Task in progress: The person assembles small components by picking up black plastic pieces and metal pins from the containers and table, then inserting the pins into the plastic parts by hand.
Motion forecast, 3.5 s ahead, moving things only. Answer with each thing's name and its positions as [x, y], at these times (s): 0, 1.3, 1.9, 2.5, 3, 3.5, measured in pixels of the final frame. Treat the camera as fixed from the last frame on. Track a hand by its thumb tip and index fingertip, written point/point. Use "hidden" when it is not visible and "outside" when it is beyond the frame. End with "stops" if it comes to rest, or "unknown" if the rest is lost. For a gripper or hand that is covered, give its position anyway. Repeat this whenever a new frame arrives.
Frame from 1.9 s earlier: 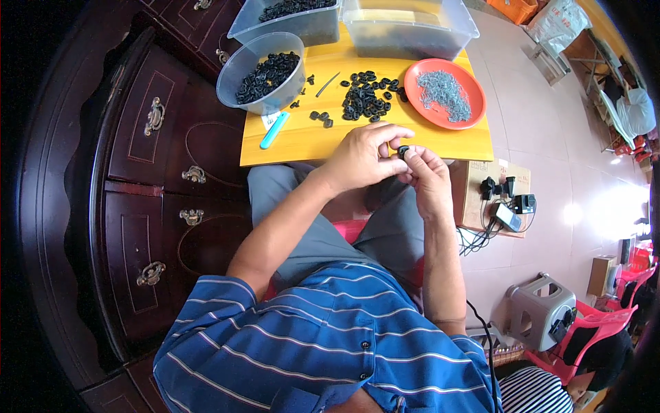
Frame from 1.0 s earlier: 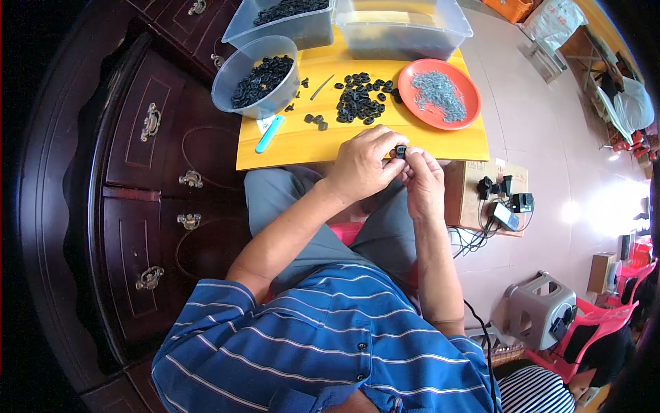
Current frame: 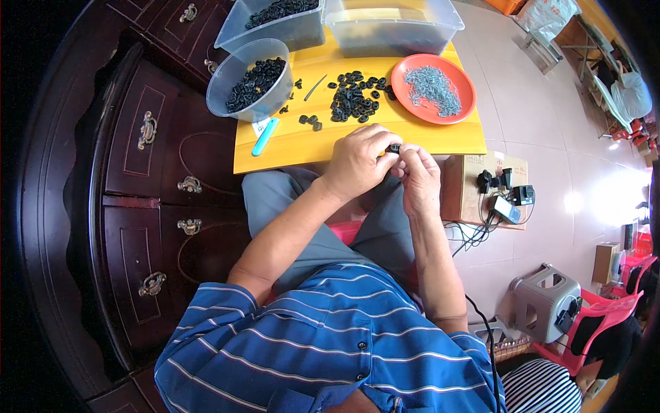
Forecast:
black plastic clip assembly: [393, 149] [315, 121] stops
left hand: [395, 156]/[397, 144] [320, 125]/[317, 116] [375, 116]/[372, 115] [400, 131]/[397, 135] [423, 113]/[418, 110] [429, 100]/[427, 99]
right hand: [406, 147]/[401, 149] [377, 163]/[373, 155] [385, 157]/[382, 149] [413, 143]/[414, 139] [419, 144]/[418, 139] [413, 144]/[410, 137]

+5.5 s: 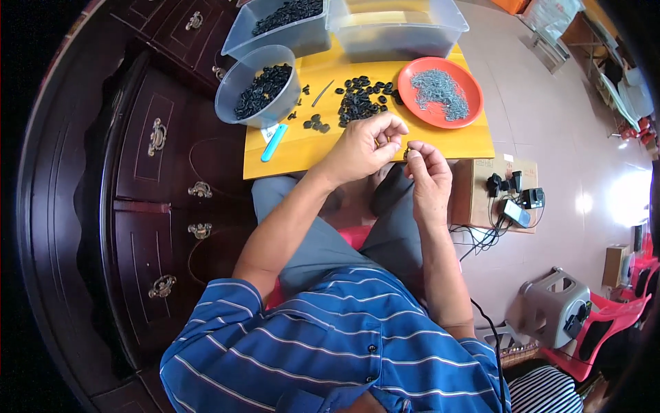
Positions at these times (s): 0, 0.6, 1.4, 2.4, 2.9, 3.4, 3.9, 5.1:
small black plastic piece: [407, 154] [401, 155] [391, 161] [411, 154] [408, 155] [404, 156] [400, 157] [399, 159]
small black plastic piece: hidden hidden [368, 124] [373, 121] [375, 131] [388, 145] stops
small metal pin: [398, 144] [394, 150] [387, 157] hidden hidden hidden hidden hidden
left hand: [397, 145]/[402, 135] [394, 150]/[398, 137] [386, 159]/[387, 152] [374, 135]/[372, 123] [376, 133]/[375, 132] [385, 149]/[392, 140] [387, 157]/[391, 143] [389, 156]/[395, 144]
right hand: [412, 153]/[410, 145] [406, 155]/[403, 147] [396, 164]/[396, 156] [417, 151]/[415, 146] [414, 153]/[412, 147] [411, 153]/[408, 147] [406, 156]/[403, 151] [405, 155]/[402, 150]

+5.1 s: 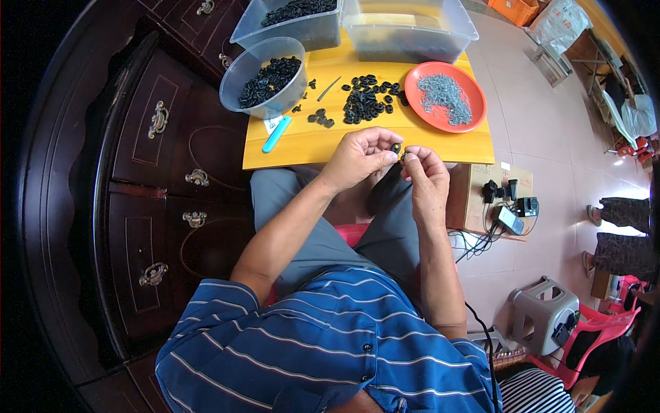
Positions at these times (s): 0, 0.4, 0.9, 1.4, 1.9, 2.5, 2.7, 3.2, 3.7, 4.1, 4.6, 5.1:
small black plastic piece: [403, 158] [397, 153] [389, 147] [397, 147] [402, 142] [410, 155] [409, 154] [407, 155] [403, 159] [356, 148] hidden hidden
small black plastic piece: [395, 149] [392, 148] [388, 147] [396, 146] [399, 142] [408, 155] [407, 153] [405, 154] [401, 158] [356, 148] hidden hidden
left hand: [394, 155]/[400, 143] [392, 157]/[398, 144] [388, 156]/[399, 143] [395, 162]/[410, 136] [398, 154]/[410, 135] [408, 164]/[415, 144] [408, 163]/[414, 145] [405, 161]/[411, 147] [402, 168]/[407, 153] [357, 154]/[359, 145] [339, 128]/[339, 114] [360, 126]/[359, 115]
right hand: [409, 155]/[406, 150] [407, 156]/[405, 152] [397, 151]/[394, 149] [402, 148]/[396, 151] [407, 145]/[400, 148] [422, 154]/[414, 154] [420, 152]/[413, 153] [418, 154]/[412, 156] [413, 155]/[407, 157] [388, 168]/[387, 170] stops

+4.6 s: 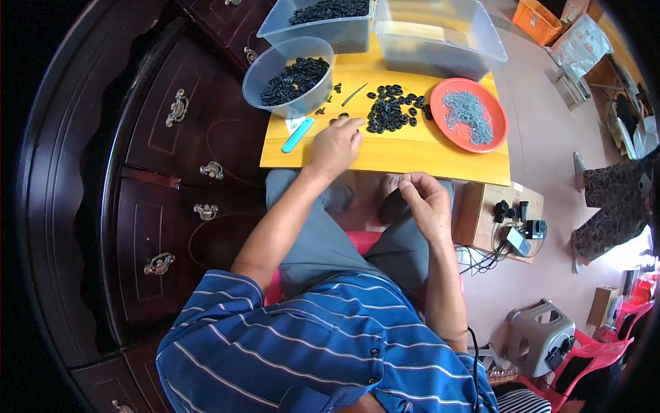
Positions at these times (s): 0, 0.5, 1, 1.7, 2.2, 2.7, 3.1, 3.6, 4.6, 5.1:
small black plastic piece: hidden hidden hidden hidden hidden [422, 147] [452, 166] [442, 168] [443, 169] [432, 168]
left hand: [360, 135]/[362, 122] [382, 135]/[382, 125] [377, 126]/[376, 118] [371, 113]/[371, 105] [373, 109]/[371, 108] [416, 145]/[416, 143] [447, 165]/[451, 162] [454, 123]/[453, 122] [451, 132]/[452, 129] [421, 164]/[423, 158]
right hand: [403, 184]/[403, 183] [408, 183]/[406, 183] [407, 183]/[406, 182] [408, 183]/[407, 183] [408, 183]/[407, 182] [428, 170]/[428, 165] [457, 167]/[449, 166] [451, 165]/[443, 168] [453, 165]/[445, 167] [438, 170]/[440, 165]

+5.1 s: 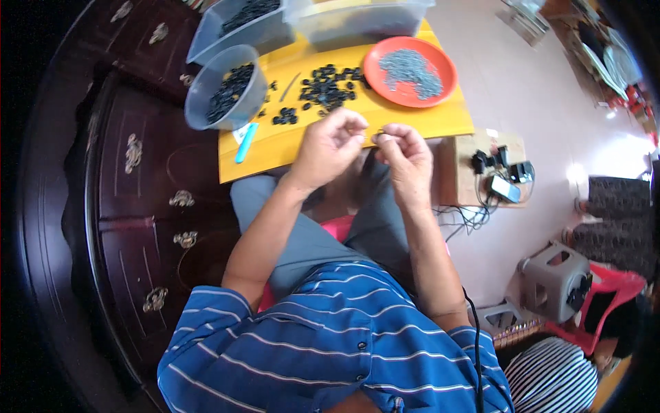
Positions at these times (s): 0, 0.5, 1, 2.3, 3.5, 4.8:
small black plastic piece: [323, 113] [323, 113] [323, 113] hidden [357, 134] [368, 139]
left hand: [363, 136]/[363, 129] [359, 135]/[361, 124] [362, 137]/[364, 124] [358, 119]/[354, 100] [356, 136]/[365, 125] [369, 142]/[380, 128]
right hand: [383, 137]/[385, 130] [377, 140]/[379, 133] [375, 142]/[376, 135] [385, 138]/[385, 131] [384, 138]/[384, 131] [379, 139]/[373, 136]

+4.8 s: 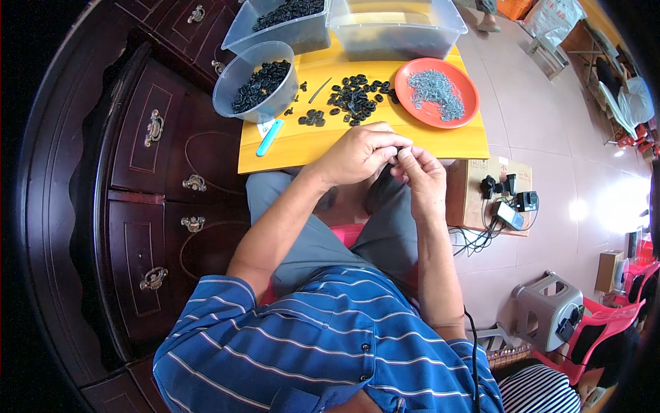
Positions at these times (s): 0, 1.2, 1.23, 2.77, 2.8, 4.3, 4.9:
small black plastic piece: hidden hidden hidden [350, 119] [349, 118] hidden [404, 154]
left hand: [396, 154]/[408, 143] [404, 158]/[406, 145] [404, 158]/[406, 146] [350, 121]/[349, 117] [349, 121]/[349, 117] [429, 105]/[427, 102] [426, 95]/[426, 92]
right hand: [404, 152]/[399, 150] [414, 151]/[408, 151] [414, 152]/[408, 152] [386, 165]/[385, 163] [385, 165]/[385, 163] [401, 153]/[398, 150] [409, 150]/[404, 149]

